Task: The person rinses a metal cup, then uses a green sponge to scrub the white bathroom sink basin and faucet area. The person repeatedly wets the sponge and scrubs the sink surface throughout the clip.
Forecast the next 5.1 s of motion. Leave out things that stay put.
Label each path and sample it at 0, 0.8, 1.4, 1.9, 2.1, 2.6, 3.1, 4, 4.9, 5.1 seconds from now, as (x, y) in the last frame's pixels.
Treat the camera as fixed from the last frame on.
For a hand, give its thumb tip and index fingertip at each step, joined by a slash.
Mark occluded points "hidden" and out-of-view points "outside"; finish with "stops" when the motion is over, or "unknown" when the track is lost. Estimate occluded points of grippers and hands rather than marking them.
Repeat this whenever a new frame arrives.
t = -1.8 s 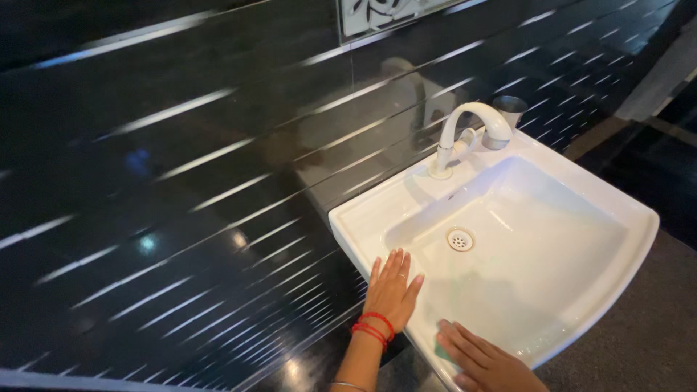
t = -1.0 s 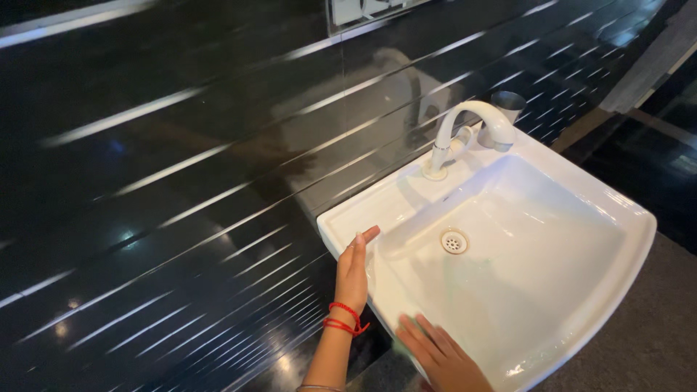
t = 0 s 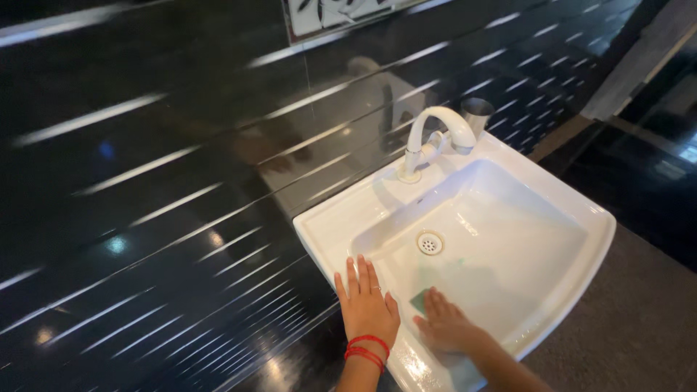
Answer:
green sponge: (421, 302) (406, 320) (427, 343) (434, 344) (438, 356) (438, 343) (508, 289) (501, 301) (382, 295) (361, 272)
left hand: (389, 295)/(366, 263) (387, 292)/(374, 268) (392, 297)/(355, 264) (401, 306)/(365, 271) (399, 309)/(364, 271) (394, 306)/(363, 269) (389, 303)/(362, 267) (384, 295)/(352, 259) (348, 256)/(341, 229) (324, 248)/(310, 219)
right hand: (417, 319)/(420, 295) (423, 338)/(414, 314) (436, 352)/(428, 336) (441, 341)/(434, 331) (455, 361)/(443, 346) (445, 341)/(438, 333) (516, 289)/(516, 280) (511, 294)/(501, 293) (392, 303)/(385, 294) (369, 280)/(362, 269)

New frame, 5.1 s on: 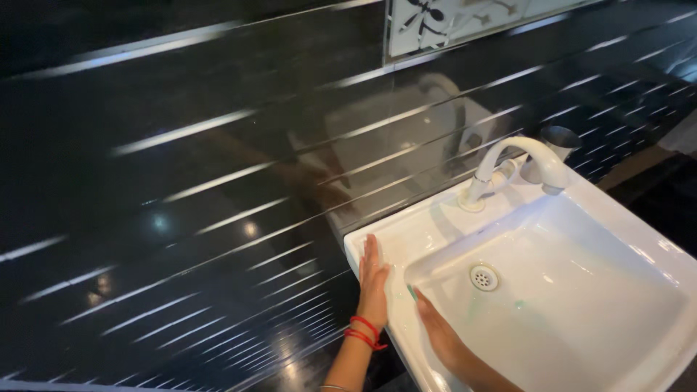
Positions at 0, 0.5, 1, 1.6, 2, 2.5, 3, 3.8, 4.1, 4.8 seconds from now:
green sponge: (413, 293) (384, 306) (396, 325) (428, 219) (408, 226) (382, 236) (387, 232) (424, 322) (464, 357) (470, 322)
left hand: (385, 267)/(372, 235) (372, 247)/(384, 234) (358, 233)/(381, 231) (400, 262)/(381, 230) (403, 261)/(377, 225) (359, 243)/(365, 222) (368, 238)/(387, 236) (407, 283)/(396, 240) (410, 284)/(397, 240) (411, 286)/(404, 236)
right hand: (422, 304)/(413, 290) (389, 327)/(388, 288) (404, 342)/(394, 311) (425, 238)/(429, 210) (386, 276)/(379, 245) (380, 262)/(390, 228) (389, 251)/(392, 222) (435, 324)/(440, 318) (456, 365)/(457, 344) (451, 346)/(462, 317)

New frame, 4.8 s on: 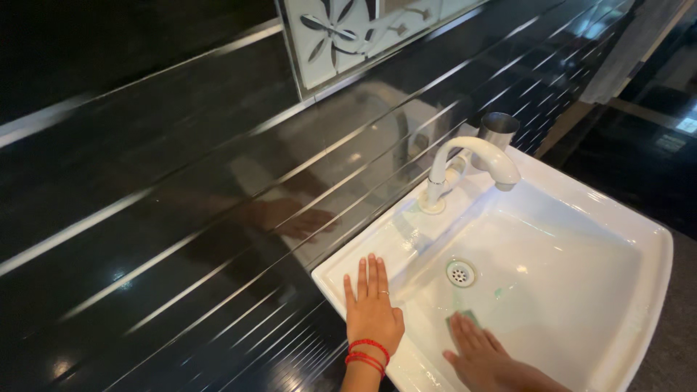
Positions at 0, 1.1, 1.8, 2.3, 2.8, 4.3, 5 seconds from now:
green sponge: (462, 323) (436, 358) outside outside (541, 371) hidden hidden
left hand: (395, 309)/(377, 259) (393, 309)/(381, 259) (424, 337)/(397, 294) (468, 382)/(443, 357) (473, 390)/(448, 359) (445, 360)/(428, 338) (452, 365)/(420, 330)
right hand: (450, 353)/(454, 319) (452, 378)/(437, 357) outside/(487, 387) outside outside/(538, 369) outside/(478, 387) (534, 385)/(518, 375)

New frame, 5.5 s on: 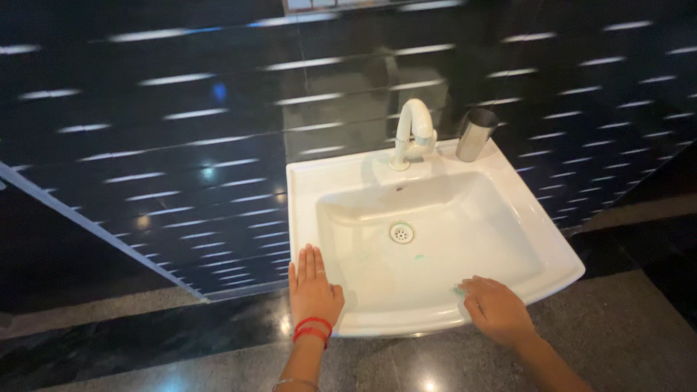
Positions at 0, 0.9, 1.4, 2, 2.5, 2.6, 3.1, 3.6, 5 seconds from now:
green sponge: (461, 291) (454, 297) (405, 306) (375, 308) (423, 274) (395, 292) (445, 250) (449, 271) (481, 285)
left hand: (333, 284)/(314, 246) (330, 283)/(315, 251) (331, 290)/(314, 250) (333, 286)/(319, 246) (346, 295)/(319, 261) (350, 295)/(321, 263) (364, 299)/(333, 273) (355, 294)/(332, 270) (353, 292)/(339, 277)
right hand: (467, 302)/(462, 291) (454, 303)/(455, 289) (410, 311)/(407, 304) (387, 314)/(380, 306) (418, 289)/(416, 272) (406, 297)/(395, 290) (430, 273)/(434, 245) (450, 285)/(444, 266) (491, 288)/(483, 282)

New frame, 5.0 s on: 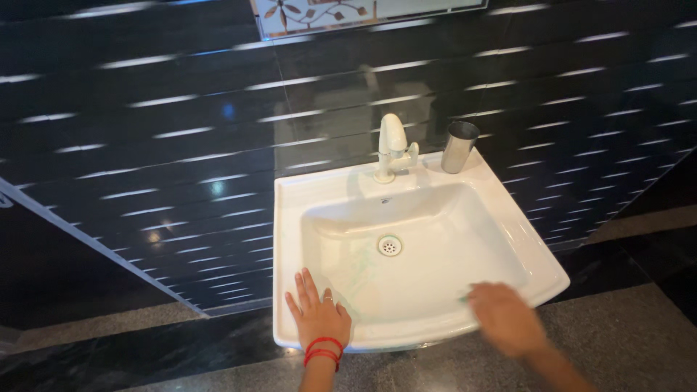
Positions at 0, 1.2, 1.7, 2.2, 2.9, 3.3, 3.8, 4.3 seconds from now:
green sponge: (466, 297) (369, 317) (516, 282) (499, 293) (455, 291) (387, 290) (397, 262) (388, 242)
left hand: (338, 306)/(325, 290) (342, 307)/(330, 292) (378, 316)/(372, 315) (447, 313)/(442, 308) (403, 306)/(389, 291) (389, 309)/(379, 293) (343, 293)/(338, 272) (326, 286)/(326, 266)
right hand: (475, 301)/(469, 294) (386, 326)/(383, 320) (529, 283)/(508, 279) (513, 287)/(498, 292) (462, 299)/(448, 290) (391, 311)/(383, 294) (388, 287)/(392, 260) (376, 263)/(384, 239)

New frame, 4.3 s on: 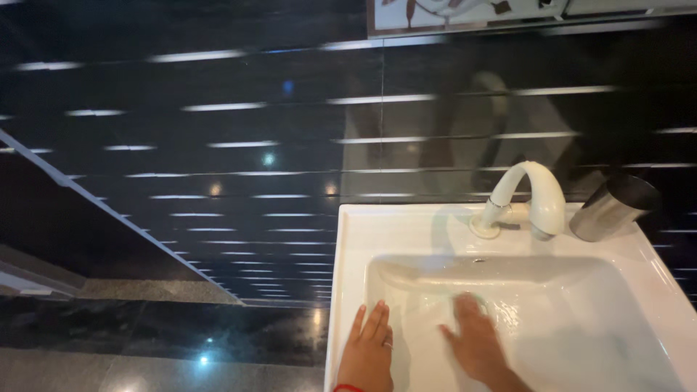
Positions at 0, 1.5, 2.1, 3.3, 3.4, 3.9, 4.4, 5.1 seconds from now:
green sponge: (466, 305) (454, 314) (433, 357) outside outside (416, 336) (470, 306) (546, 317)
left hand: (387, 365)/(387, 333) (398, 359)/(401, 328) (397, 353)/(400, 325) (381, 334)/(387, 304) (381, 333)/(386, 305) (385, 333)/(389, 307) (384, 338)/(387, 312) (384, 334)/(388, 314)
right hand: (447, 330)/(460, 300) (439, 338)/(453, 304) (434, 369)/(430, 328) outside outside (399, 369)/(411, 330) (454, 314)/(479, 293) (527, 329)/(557, 299)

